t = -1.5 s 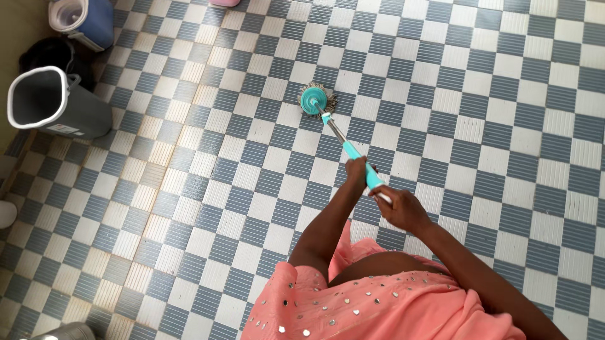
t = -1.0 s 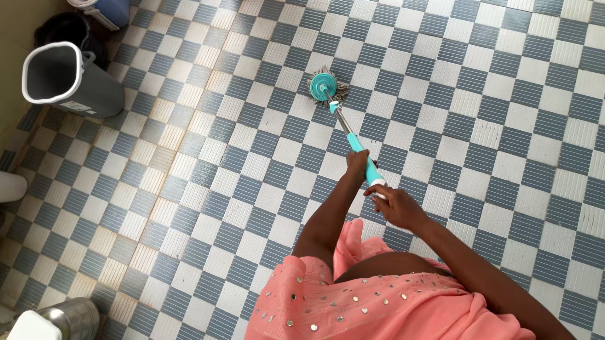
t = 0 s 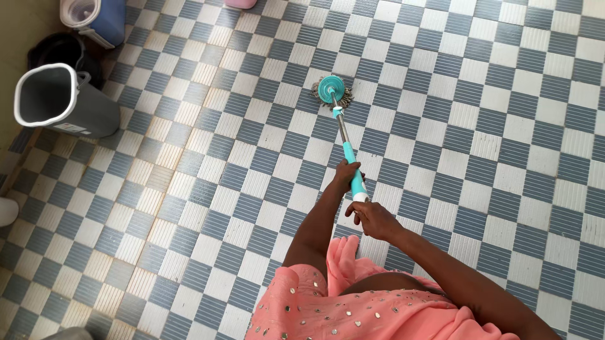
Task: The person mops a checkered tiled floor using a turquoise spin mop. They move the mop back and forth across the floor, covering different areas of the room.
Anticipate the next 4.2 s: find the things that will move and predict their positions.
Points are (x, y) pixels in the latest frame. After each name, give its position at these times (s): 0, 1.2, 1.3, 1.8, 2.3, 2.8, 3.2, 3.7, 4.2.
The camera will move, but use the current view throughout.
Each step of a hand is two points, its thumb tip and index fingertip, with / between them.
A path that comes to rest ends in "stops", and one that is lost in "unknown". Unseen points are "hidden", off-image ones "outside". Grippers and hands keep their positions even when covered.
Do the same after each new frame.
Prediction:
turquoise spin mop: (345, 138) (369, 116) (371, 110) (385, 74) (383, 55) (374, 24) (369, 15) (373, 12) (395, 11)
left hand: (361, 161)/(355, 161) (378, 137)/(376, 141) (378, 132)/(377, 137) (390, 102)/(388, 105) (388, 87)/(386, 91) (383, 57)/(382, 62) (382, 47)/(377, 54) (381, 50)/(376, 53) (399, 52)/(395, 57)
right hand: (356, 212)/(349, 216) (383, 170)/(376, 168) (384, 160)/(378, 159) (406, 124)/(400, 124) (405, 99)/(396, 100) (384, 61)/(379, 65) (373, 53)/(371, 57) (370, 55)/(365, 59) (383, 44)/(378, 50)

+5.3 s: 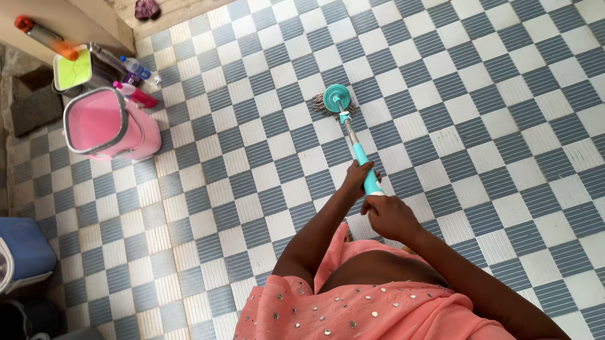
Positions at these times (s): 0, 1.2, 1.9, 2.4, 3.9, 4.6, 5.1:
turquoise spin mop: (354, 139) (394, 127) (432, 112) (467, 111) (499, 56) (539, 40) (570, 33)
left hand: (373, 161)/(368, 162) (405, 149)/(397, 151) (440, 138)/(428, 138) (468, 138)/(457, 139) (508, 88)/(496, 91) (535, 74)/(522, 79) (558, 68)/(545, 74)
right hand: (372, 210)/(367, 213) (415, 185)/(410, 187) (463, 178)/(460, 178) (498, 175)/(495, 175) (537, 112)/(536, 115) (577, 89)/(576, 90) outside

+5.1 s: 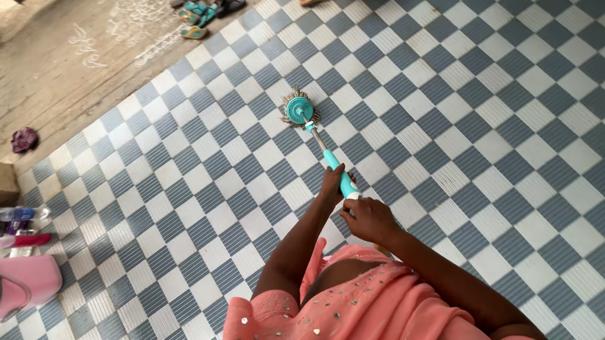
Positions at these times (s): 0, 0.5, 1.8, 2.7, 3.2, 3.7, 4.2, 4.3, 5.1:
turquoise spin mop: (324, 149) (356, 139) (390, 129) (331, 130) (302, 133) (283, 140) (264, 143) (258, 143) (230, 162)
left hand: (344, 165)/(340, 168) (371, 155)/(367, 158) (413, 149)/(404, 152) (359, 144)/(347, 147) (331, 144)/(326, 147) (313, 147)/(307, 150) (297, 150)/(295, 153) (290, 147)/(289, 150) (265, 164)/(263, 166)
right hand: (343, 214)/(348, 214) (379, 202)/(387, 203) (439, 186)/(434, 173) (376, 177)/(369, 162) (345, 176)/(342, 157) (327, 178)/(323, 157) (310, 180)/(306, 161) (303, 178)/(298, 158) (278, 193)/(271, 175)

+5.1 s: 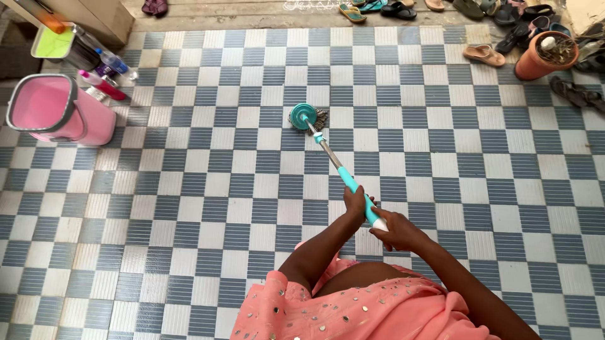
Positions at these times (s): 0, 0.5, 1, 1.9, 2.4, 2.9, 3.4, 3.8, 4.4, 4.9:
turquoise spin mop: (337, 164) (320, 162) (308, 146) (307, 124) (300, 124) (289, 127) (264, 132) (236, 135) (210, 142) (186, 151)
left hand: (360, 185)/(355, 184) (346, 183)/(344, 183) (331, 161)/(330, 163) (331, 132)/(326, 136) (325, 131)/(321, 135) (320, 133)/(316, 138) (296, 138)/(294, 143) (267, 138)/(263, 146) (243, 141)/(240, 148) (222, 145)/(221, 153)
right hand: (372, 232)/(372, 208) (357, 232)/(355, 203) (343, 204)/(340, 180) (358, 157)/(349, 141) (356, 154)/(344, 136) (351, 151)/(337, 137) (326, 147)/(312, 136) (292, 149)/(278, 138) (266, 149)/(251, 140) (240, 153)/(226, 146)

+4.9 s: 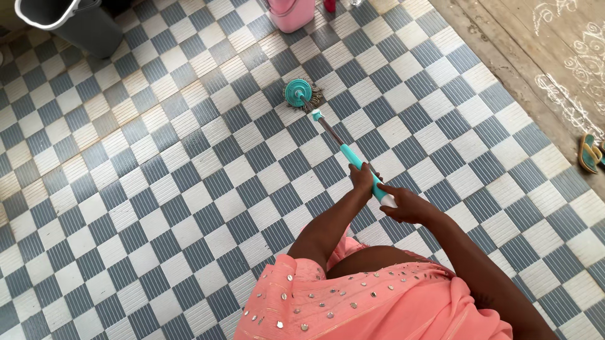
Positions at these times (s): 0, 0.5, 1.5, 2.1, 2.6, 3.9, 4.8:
turquoise spin mop: (341, 144) (316, 139) (286, 120) (276, 122) (271, 132) (239, 158) (214, 180)
left hand: (366, 162)/(356, 162) (348, 154)/(337, 155) (318, 127)/(318, 130) (308, 124)/(306, 127) (301, 127)/(300, 131) (268, 142)/(266, 151) (243, 159)/(244, 167)
right hand: (382, 210)/(377, 185) (366, 195)/(359, 172) (346, 150)/(331, 133) (342, 138)/(323, 127) (343, 136)/(320, 126) (302, 141)/(280, 139) (272, 153)/(252, 153)

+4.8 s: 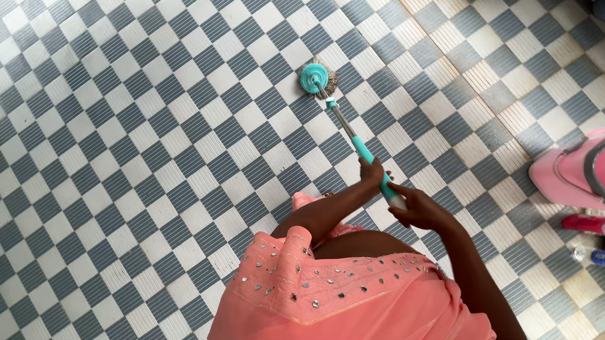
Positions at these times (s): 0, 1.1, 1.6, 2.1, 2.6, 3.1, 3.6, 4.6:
turquoise spin mop: (354, 136) (311, 107) (302, 104) (305, 108) (309, 116) (307, 125) (279, 130) (225, 133)
left hand: (377, 158)/(367, 157) (343, 125)/(332, 127) (333, 114)/(331, 118) (333, 112)/(332, 116) (337, 115)/(336, 118) (331, 122)/(330, 125) (307, 126)/(306, 128) (253, 130)/(254, 132)
right hand: (390, 209)/(388, 183) (356, 166)/(348, 143) (353, 149)/(341, 129) (368, 140)/(351, 125) (385, 134)/(361, 121) (386, 138)/(360, 128) (351, 146)/(329, 133) (283, 156)/(277, 165)

